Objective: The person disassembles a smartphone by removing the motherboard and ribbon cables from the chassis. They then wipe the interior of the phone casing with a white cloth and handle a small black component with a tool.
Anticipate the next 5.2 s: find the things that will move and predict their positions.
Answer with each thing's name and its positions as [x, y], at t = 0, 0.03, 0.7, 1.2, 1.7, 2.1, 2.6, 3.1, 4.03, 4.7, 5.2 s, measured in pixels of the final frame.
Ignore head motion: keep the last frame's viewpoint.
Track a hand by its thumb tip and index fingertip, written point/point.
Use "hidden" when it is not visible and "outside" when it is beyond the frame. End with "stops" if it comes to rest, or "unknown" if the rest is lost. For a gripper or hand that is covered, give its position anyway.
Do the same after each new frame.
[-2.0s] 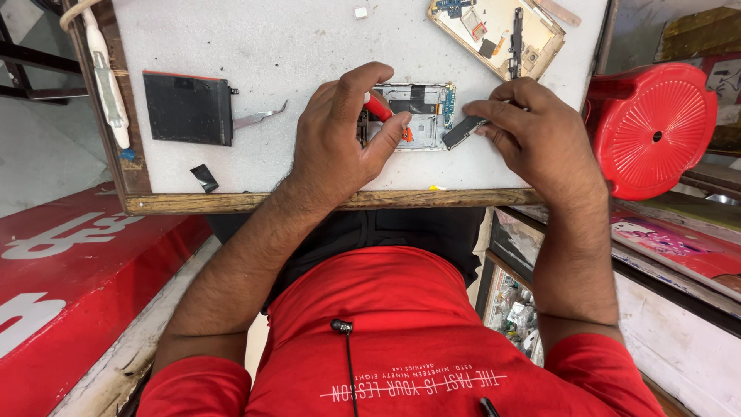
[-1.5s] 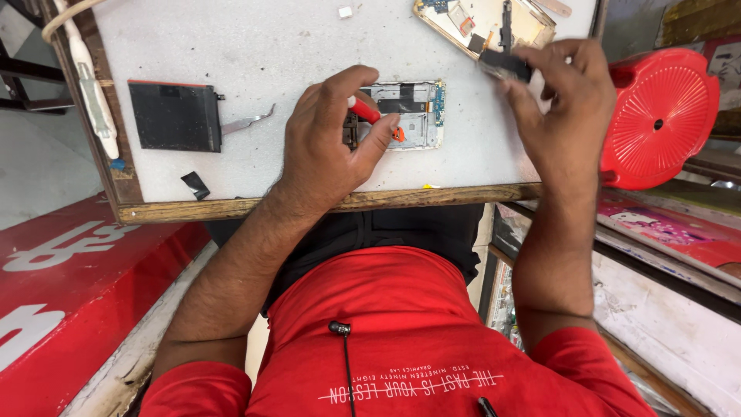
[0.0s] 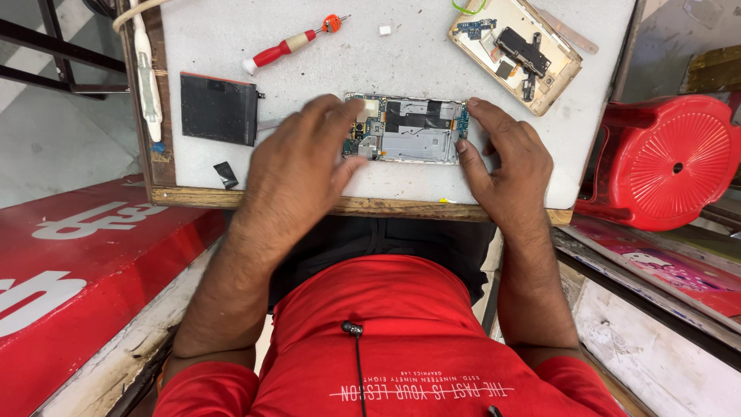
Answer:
motherboard with ribbon cables: [366, 127] [365, 127] [373, 98] [387, 97] [390, 98] [396, 101] [386, 95] stops
left hand: [366, 166]/[352, 103] [367, 171]/[357, 104] [353, 125]/[363, 62] [360, 111]/[375, 61] [375, 111]/[370, 55] [383, 99]/[380, 90] [368, 92]/[367, 74] [373, 93]/[372, 77] stops
right hand: [459, 142]/[471, 107] [460, 143]/[473, 107] [451, 157]/[476, 114] [425, 200]/[454, 129] [427, 196]/[448, 131] [428, 146]/[435, 98] [416, 127]/[412, 101] [412, 120]/[415, 98] [410, 106]/[415, 96] stops

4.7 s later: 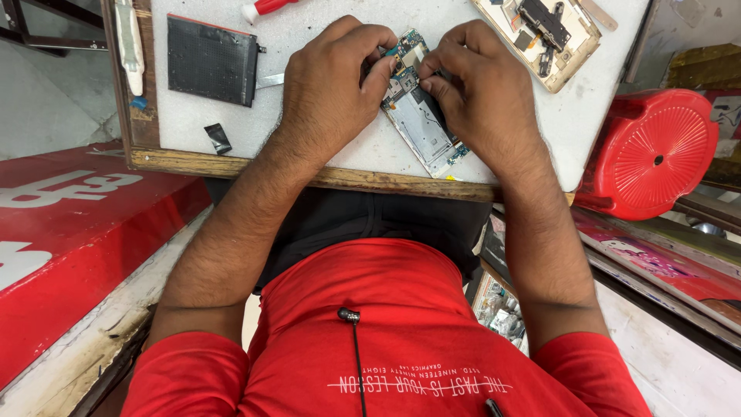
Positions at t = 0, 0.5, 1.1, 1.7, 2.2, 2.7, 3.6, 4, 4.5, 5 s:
motherboard with ribbon cables: [404, 65] [406, 65] [411, 64] [427, 63] [416, 63] [425, 70] stops
left hand: [391, 63]/[388, 41] [390, 61]/[387, 41] [399, 66]/[395, 43] [418, 74]/[419, 46] [412, 75]/[406, 52] [419, 79]/[420, 60] [415, 78]/[409, 59] [415, 76]/[407, 60] [418, 79]/[414, 63] [419, 78]/[415, 63]
right hand: [422, 84]/[430, 73] [423, 86]/[428, 68] [434, 98]/[441, 85] [445, 124]/[474, 77] [462, 137]/[496, 90] [462, 148]/[474, 119] [444, 83]/[453, 78] [457, 72]/[459, 78] [461, 98]/[466, 90] [465, 99]/[471, 95]

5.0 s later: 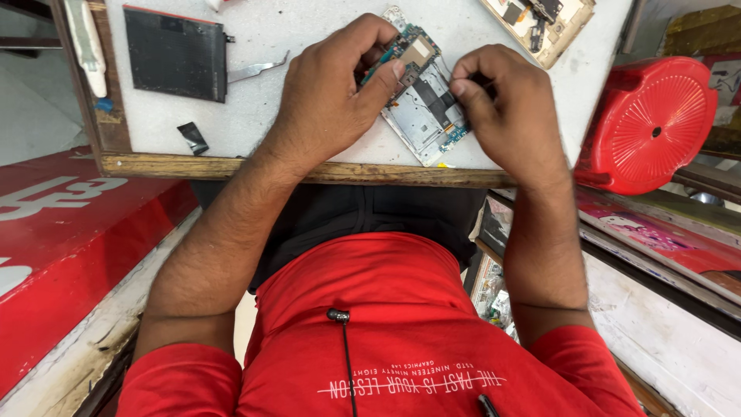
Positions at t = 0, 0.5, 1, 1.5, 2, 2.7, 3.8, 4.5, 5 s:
silver phone chassis: [420, 98] [420, 98] [420, 98] [420, 98] [420, 98] [420, 98] [420, 98] [420, 98] [398, 95]
motherboard with ribbon cables: [408, 56] [408, 56] [400, 56] [390, 43] [388, 42] [390, 47] [387, 34] [386, 45] [342, 42]
left hand: [404, 65]/[398, 48] [396, 70]/[390, 49] [391, 65]/[392, 51] [380, 41]/[386, 30] [379, 42]/[384, 33] [381, 47]/[382, 39] [382, 41]/[382, 35] [378, 47]/[378, 38] [335, 50]/[333, 5]
right hand: [455, 83]/[461, 78] [470, 98]/[476, 71] [480, 107]/[484, 70] [466, 128]/[451, 105] [463, 101]/[464, 97] [438, 112]/[435, 93] [425, 93]/[424, 74] [425, 70]/[431, 62] [433, 102]/[428, 85]

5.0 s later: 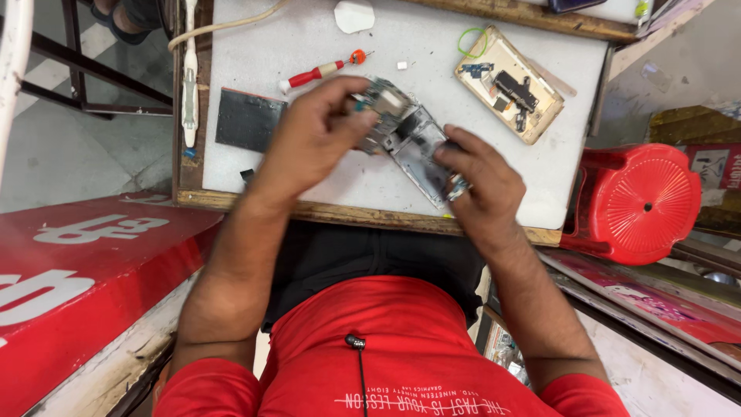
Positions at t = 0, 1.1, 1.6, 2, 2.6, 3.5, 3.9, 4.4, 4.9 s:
motherboard with ribbon cables: [380, 112] [226, 90] [323, 53] [334, 40] [339, 49] [288, 76] [292, 83] [243, 118] [204, 140]
black phone battery: [248, 120] [248, 120] [248, 120] [248, 120] [248, 120] [248, 120] [248, 120] [248, 120] [232, 87]
left hand: [375, 118]/[375, 88] [214, 66]/[212, 50] [320, 35]/[320, 23] [323, 26]/[324, 7] [313, 52]/[313, 1] [258, 71]/[243, 30] [265, 74]/[252, 34] [233, 98]/[215, 62] [202, 115]/[185, 90]
right hand: [448, 161]/[444, 147] [300, 169]/[296, 156] [338, 175]/[336, 156] [339, 176]/[336, 160] [338, 181]/[332, 162] [361, 111]/[363, 71] [308, 108]/[316, 34] [302, 128]/[290, 113] [254, 137]/[248, 129]

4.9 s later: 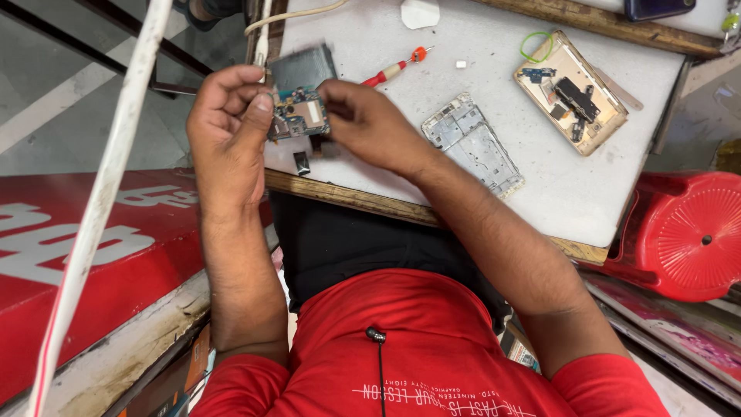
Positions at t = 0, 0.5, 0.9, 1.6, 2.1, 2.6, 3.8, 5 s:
red screwdriver: [390, 72] [390, 72] [390, 72] [390, 72] [408, 59] [408, 45] stops
silver phone chassis: [474, 147] [474, 147] [474, 147] [474, 147] [474, 147] [483, 151] [519, 148] [467, 126]
motherboard with ribbon cables: [296, 115] [309, 120] [341, 109] [320, 123] stops
black phone battery: [303, 71] [312, 55] stops
left hand: [271, 96]/[258, 71] [285, 97]/[280, 68] [329, 80]/[333, 58] [304, 122]/[298, 106] [376, 79]/[396, 47] [476, 165]/[487, 111] [452, 151]/[446, 141] [438, 168]/[433, 132]
right hand: [314, 122]/[308, 113] [329, 148]/[311, 134] [340, 168]/[325, 135] [439, 212]/[423, 191] [539, 172]/[541, 153] [473, 196]/[503, 144] [583, 144]/[513, 105] [525, 172]/[525, 153]

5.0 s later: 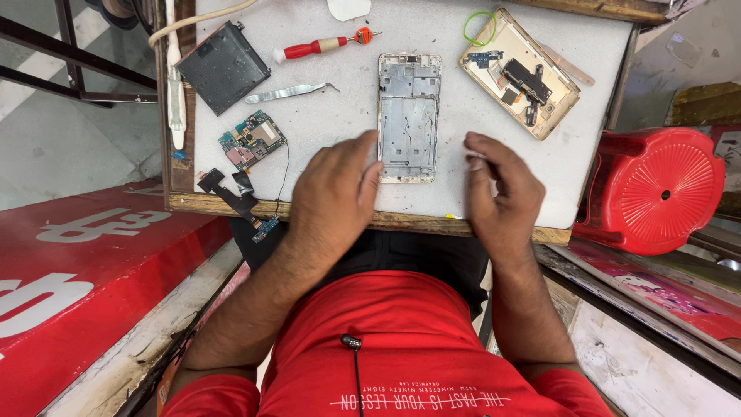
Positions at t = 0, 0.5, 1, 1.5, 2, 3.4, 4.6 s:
tiny black component: hidden hidden [236, 186] [273, 173] [308, 161] hidden [317, 296]
left hand: [385, 166]/[373, 128] [395, 185]/[393, 152] [229, 187]/[237, 156] [360, 171]/[343, 173] [323, 171]/[312, 136] [353, 368]/[390, 356] [314, 310]/[326, 300]
right hand: [476, 160]/[474, 140] [405, 192]/[407, 159] [412, 188]/[409, 166] [404, 201]/[396, 176] [414, 208]/[390, 186] outside outside

